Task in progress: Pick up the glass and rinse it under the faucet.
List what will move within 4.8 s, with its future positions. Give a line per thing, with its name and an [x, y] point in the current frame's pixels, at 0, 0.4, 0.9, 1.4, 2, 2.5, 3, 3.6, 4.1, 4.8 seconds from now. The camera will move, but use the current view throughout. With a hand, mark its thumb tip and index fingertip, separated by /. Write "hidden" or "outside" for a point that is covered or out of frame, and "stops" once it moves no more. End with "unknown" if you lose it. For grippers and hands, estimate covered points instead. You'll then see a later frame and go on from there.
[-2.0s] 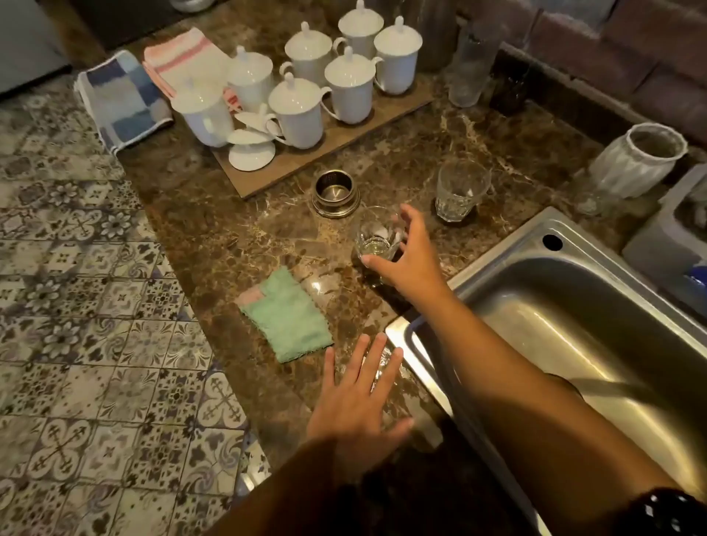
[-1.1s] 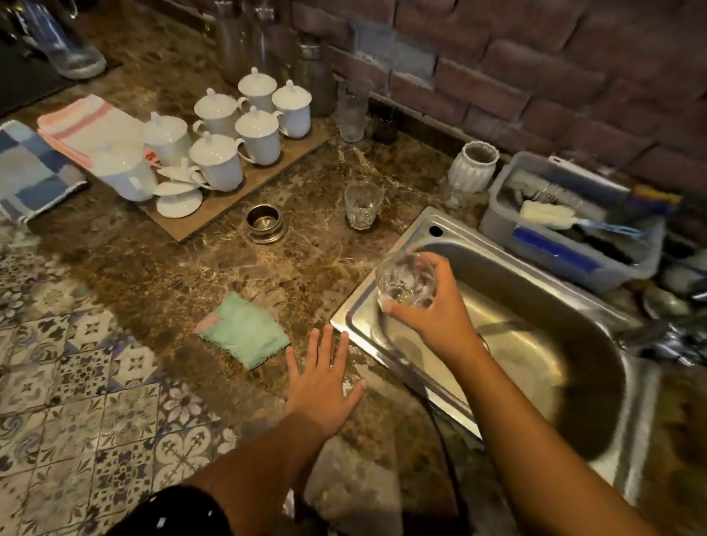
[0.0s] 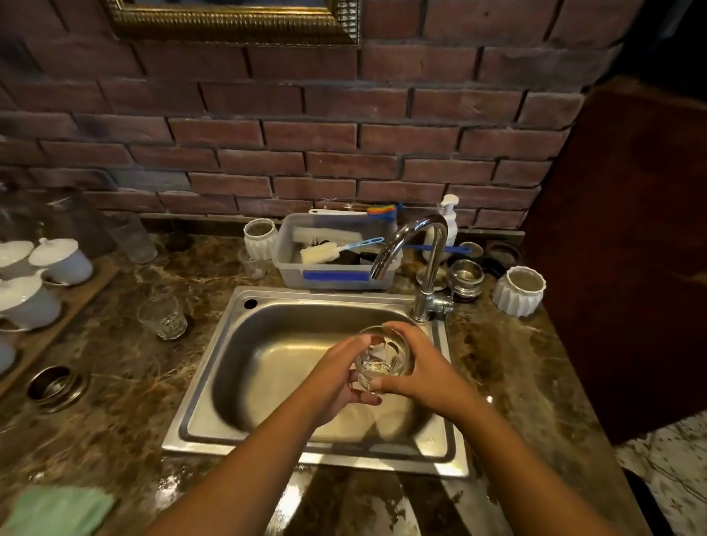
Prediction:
clear faceted drinking glass: [381, 357] [367, 324] [365, 317] [367, 322] [358, 332] [352, 344] [348, 331] [352, 328] [353, 331] [352, 321]
left hand: [370, 338]/[383, 342] [356, 296]/[368, 309] [348, 293]/[370, 307] [354, 297]/[373, 311] [340, 309]/[361, 320] [346, 311]/[359, 326] [338, 305]/[363, 327] [342, 316]/[360, 327] [344, 315]/[354, 321] [340, 309]/[354, 319]
right hand: [368, 382]/[380, 325] [435, 291]/[451, 277] [455, 273]/[439, 286] [459, 279]/[443, 292] [444, 295]/[462, 286] [351, 353]/[340, 333] [352, 352]/[334, 346] [347, 337]/[340, 342] [345, 328]/[337, 334] [342, 328]/[334, 330]

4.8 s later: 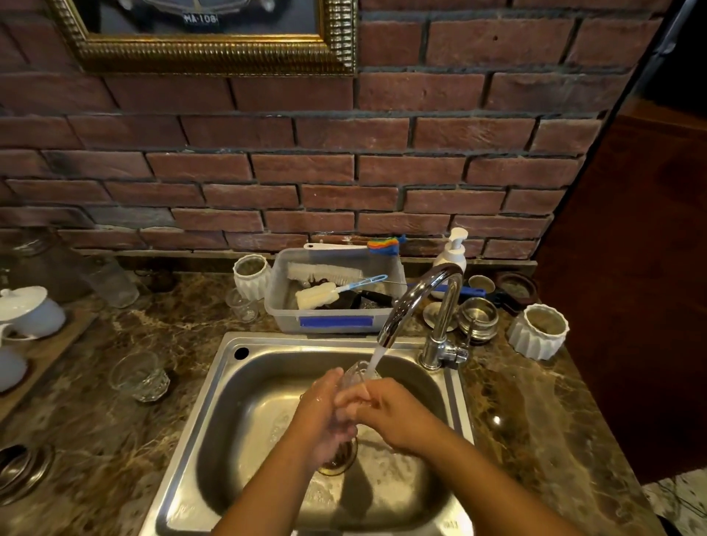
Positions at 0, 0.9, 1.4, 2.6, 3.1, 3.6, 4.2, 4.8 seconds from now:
clear faceted drinking glass: [356, 389] [356, 389] [351, 387] [362, 385] [357, 384] [353, 385] [359, 381] [368, 402]
left hand: [342, 373]/[358, 382] [338, 373]/[354, 379] [341, 371]/[356, 385] [342, 366]/[356, 373] [348, 371]/[360, 384] [350, 374]/[363, 388] [346, 359]/[366, 376] [365, 355]/[393, 379]
right hand: [346, 405]/[336, 407] [342, 399]/[335, 411] [339, 408]/[333, 410] [349, 385]/[339, 396] [344, 395]/[339, 407] [342, 401]/[339, 410] [350, 380]/[345, 392] [359, 348]/[364, 365]

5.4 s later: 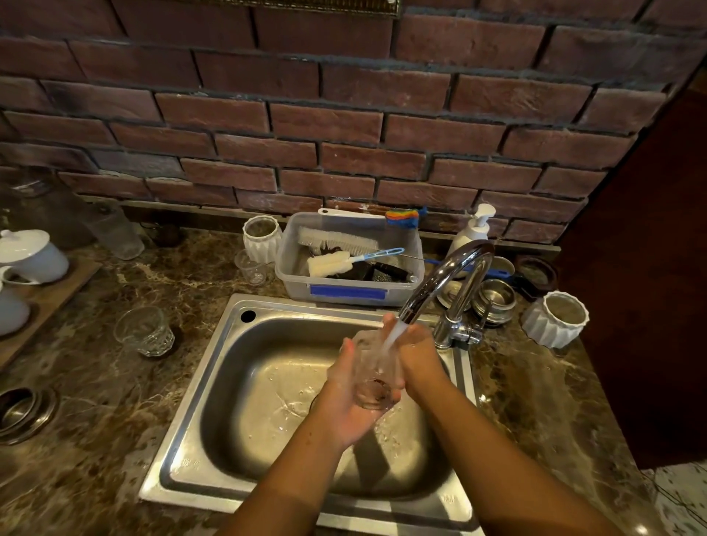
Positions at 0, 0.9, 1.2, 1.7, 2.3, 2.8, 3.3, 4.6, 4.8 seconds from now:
left hand: [353, 339]/[388, 357] [352, 337]/[382, 350] [371, 339]/[389, 357] [366, 342]/[396, 364] [372, 332]/[384, 347] [363, 341]/[386, 359] [376, 337]/[387, 355] [368, 348]/[397, 371] [365, 343]/[390, 356]
right hand: [386, 327]/[380, 334] [371, 328]/[369, 340] [371, 316]/[371, 336] [379, 326]/[377, 345] [390, 313]/[387, 334] [370, 332]/[369, 339] [377, 322]/[374, 333] [363, 335]/[368, 355] [363, 335]/[368, 347]

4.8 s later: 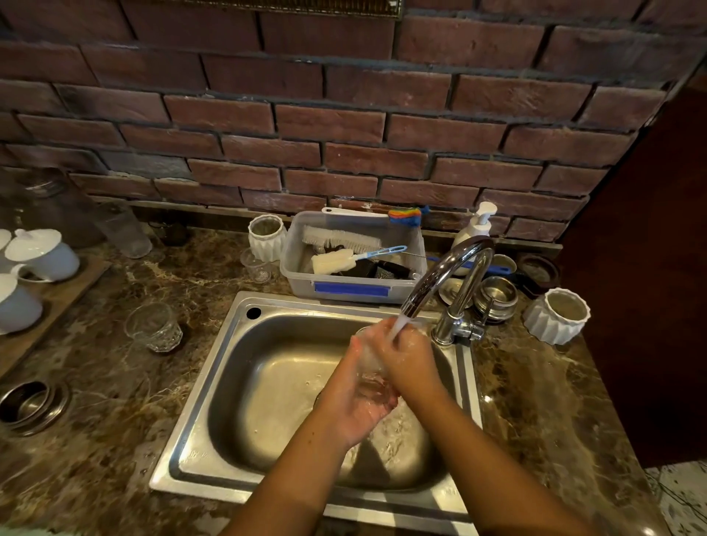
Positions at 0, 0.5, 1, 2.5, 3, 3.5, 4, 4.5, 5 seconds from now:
clear faceted drinking glass: [373, 365] [380, 368] [377, 369] [381, 363] [384, 361] [382, 381] [373, 428] [362, 488] [319, 506]
left hand: [368, 336]/[393, 350] [377, 331]/[394, 345] [365, 345]/[391, 360] [344, 330]/[366, 325] [352, 331]/[371, 325] [354, 333]/[367, 326] [345, 368]/[380, 391] [340, 407]/[370, 432] [304, 432]/[334, 440]
right hand: [366, 328]/[371, 340] [382, 311]/[377, 325] [384, 329]/[380, 348] [364, 389]/[382, 340] [367, 388]/[382, 335] [368, 395]/[374, 349] [369, 398]/[354, 406] [359, 440]/[348, 448] [312, 460]/[332, 429]

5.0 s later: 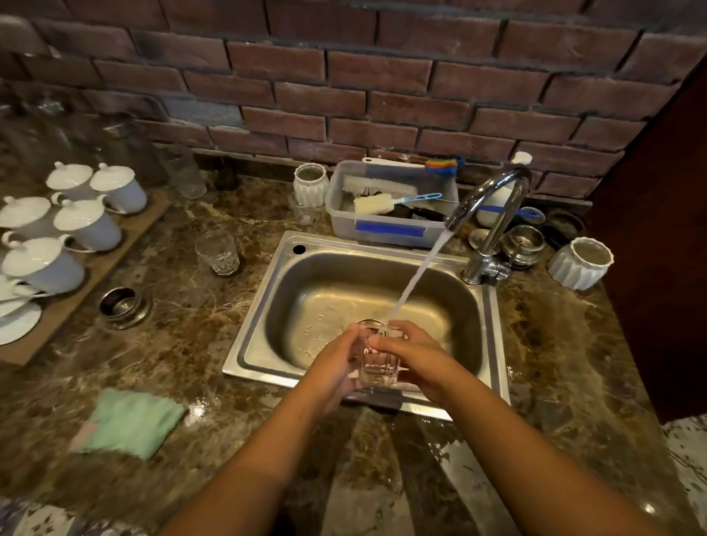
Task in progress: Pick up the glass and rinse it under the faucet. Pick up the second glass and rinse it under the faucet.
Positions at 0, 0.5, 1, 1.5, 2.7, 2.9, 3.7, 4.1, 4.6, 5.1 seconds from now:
clear faceted drinking glass: [379, 354] [276, 336] [298, 352] [412, 384] [538, 314] [540, 317] stops
clear faceted drinking glass: [219, 252] [219, 252] [219, 252] [219, 252] [219, 252] [219, 252] [219, 252] [217, 252] [221, 255] [281, 284]
left hand: [355, 326]/[378, 337] [264, 369]/[258, 330] [301, 388]/[293, 336] [398, 417]/[385, 379] [402, 428]/[385, 391] [402, 431]/[385, 394] [293, 400]/[289, 373] [294, 398]/[292, 366] [293, 399]/[289, 363] [290, 387]/[287, 358]
right hand: [364, 342]/[376, 328] [251, 355]/[268, 315] [289, 368]/[279, 320] [412, 407]/[393, 353] [543, 334]/[536, 289] [543, 336]/[534, 286] [290, 329]/[288, 303] [214, 273]/[215, 230] [210, 266]/[200, 229] [264, 305]/[252, 254]

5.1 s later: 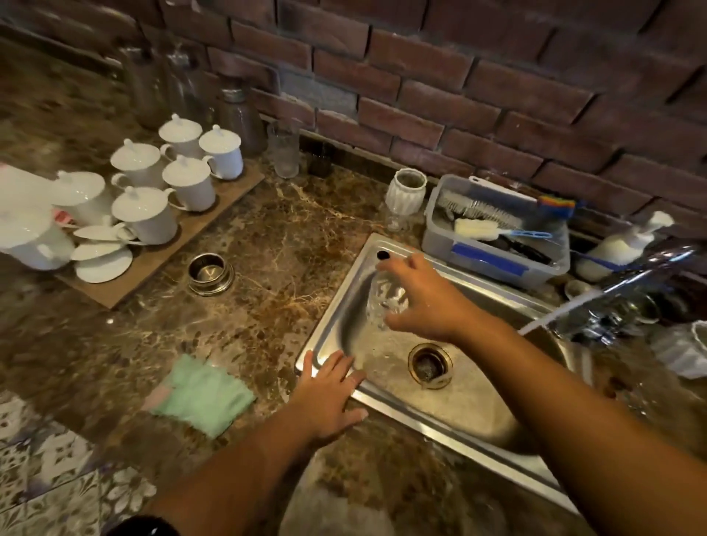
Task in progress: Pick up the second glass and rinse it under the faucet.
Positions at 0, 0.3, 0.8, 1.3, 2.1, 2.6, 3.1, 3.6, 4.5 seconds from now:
clear faceted drinking glass: [389, 296] [465, 349] [515, 348] [520, 338] [513, 337] [518, 327] [520, 325] [516, 326] [518, 332]
left hand: [366, 403]/[362, 369] [457, 386]/[463, 336] [559, 360]/[538, 335] [508, 319]/[527, 332] [509, 307]/[510, 315] [516, 299]/[521, 317] [512, 293]/[521, 307] [506, 300]/[517, 312] [521, 303]/[524, 312]
right hand: [380, 319]/[374, 260] [464, 369]/[478, 294] [533, 344]/[549, 323] [521, 341]/[546, 310] [516, 344]/[509, 334] [523, 340]/[509, 327] [521, 330]/[508, 318] [522, 336]/[512, 327] [527, 321]/[516, 321]

